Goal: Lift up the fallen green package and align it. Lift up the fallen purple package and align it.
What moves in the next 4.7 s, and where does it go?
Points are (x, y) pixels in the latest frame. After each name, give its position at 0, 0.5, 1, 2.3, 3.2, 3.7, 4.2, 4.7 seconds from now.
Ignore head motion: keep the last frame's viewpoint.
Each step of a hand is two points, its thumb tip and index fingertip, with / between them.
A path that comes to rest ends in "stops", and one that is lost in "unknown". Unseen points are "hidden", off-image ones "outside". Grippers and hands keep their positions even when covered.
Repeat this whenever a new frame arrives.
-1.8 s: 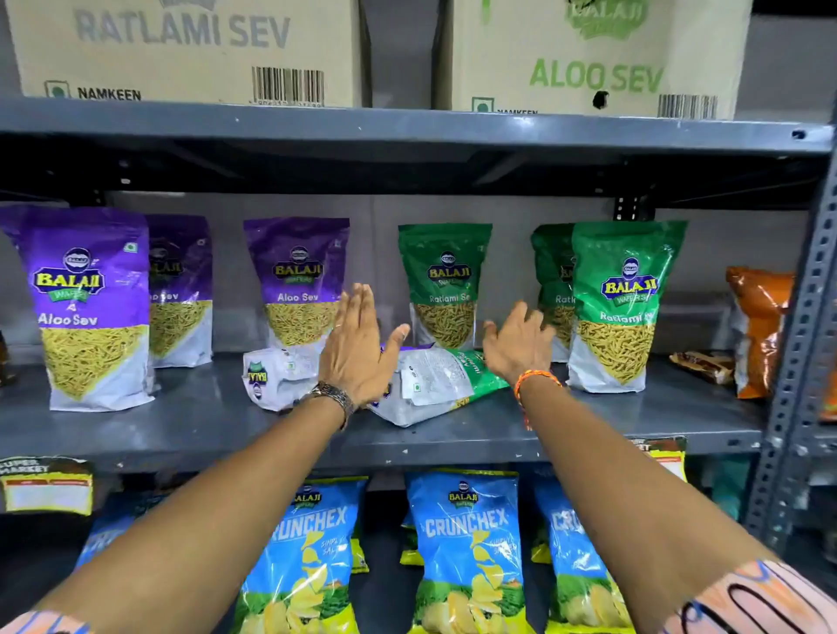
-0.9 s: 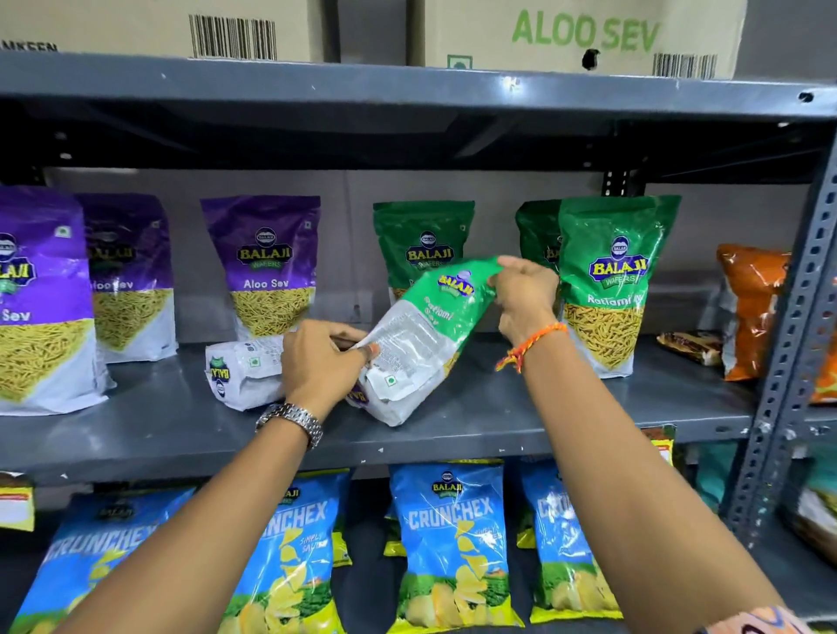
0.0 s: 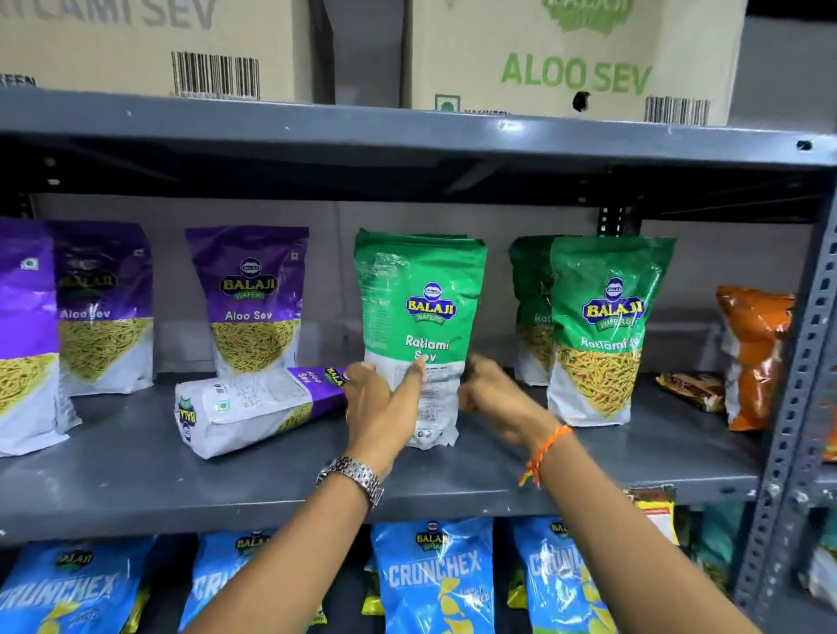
green Ratlami Sev pouch: (418, 336) (421, 340) (439, 335) stops
purple Aloo Sev pouch: (262, 407) (262, 407) (262, 407) (238, 396) (241, 334) (234, 334) (228, 330) (206, 338)
left hand: (421, 361)/(384, 369) (363, 322)/(377, 338) (434, 357)/(427, 346) (164, 423)/(178, 406) (211, 347)/(189, 362) (104, 323)/(166, 335) (195, 419)/(203, 370) (172, 441)/(172, 366)
right hand: (458, 408)/(424, 370) (457, 398)/(476, 349) (438, 400)/(472, 360) (239, 358)/(240, 349) (251, 410)/(252, 369) (242, 391)/(292, 338) (213, 414)/(261, 364) (176, 441)/(215, 389)

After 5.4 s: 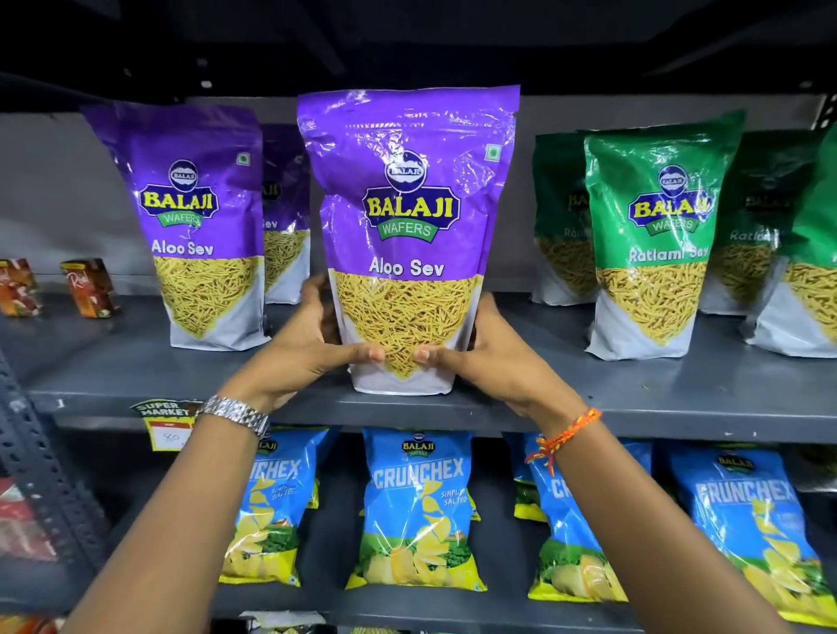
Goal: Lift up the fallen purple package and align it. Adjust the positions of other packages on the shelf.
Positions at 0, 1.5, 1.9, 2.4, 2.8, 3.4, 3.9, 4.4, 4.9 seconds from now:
green Ratlami Sev pouch: (657, 241) (657, 241) (657, 241) (657, 241) (645, 248) (669, 258) (661, 260) (644, 265) (644, 265)
purple Aloo Sev pouch: (200, 231) (164, 254) (178, 268) (178, 268) (178, 268) hidden hidden hidden hidden
green Ratlami Sev pouch: (803, 255) (803, 255) (803, 255) (803, 255) (803, 255) (803, 255) (803, 255) (803, 255) (834, 257)
left hand: (384, 357)/(350, 279) (138, 283)/(155, 279) (126, 266)/(133, 271) (610, 321)/(552, 277) (641, 332)/(597, 227) (669, 366)/(617, 231) (665, 368)/(620, 235) outside outside/(819, 309)
right hand: (412, 356)/(445, 295) (156, 338)/(209, 301) (183, 321)/(248, 242) (669, 300)/(739, 242) (656, 338)/(655, 279) (685, 364)/(690, 313) (691, 370)/(689, 318) outside outside

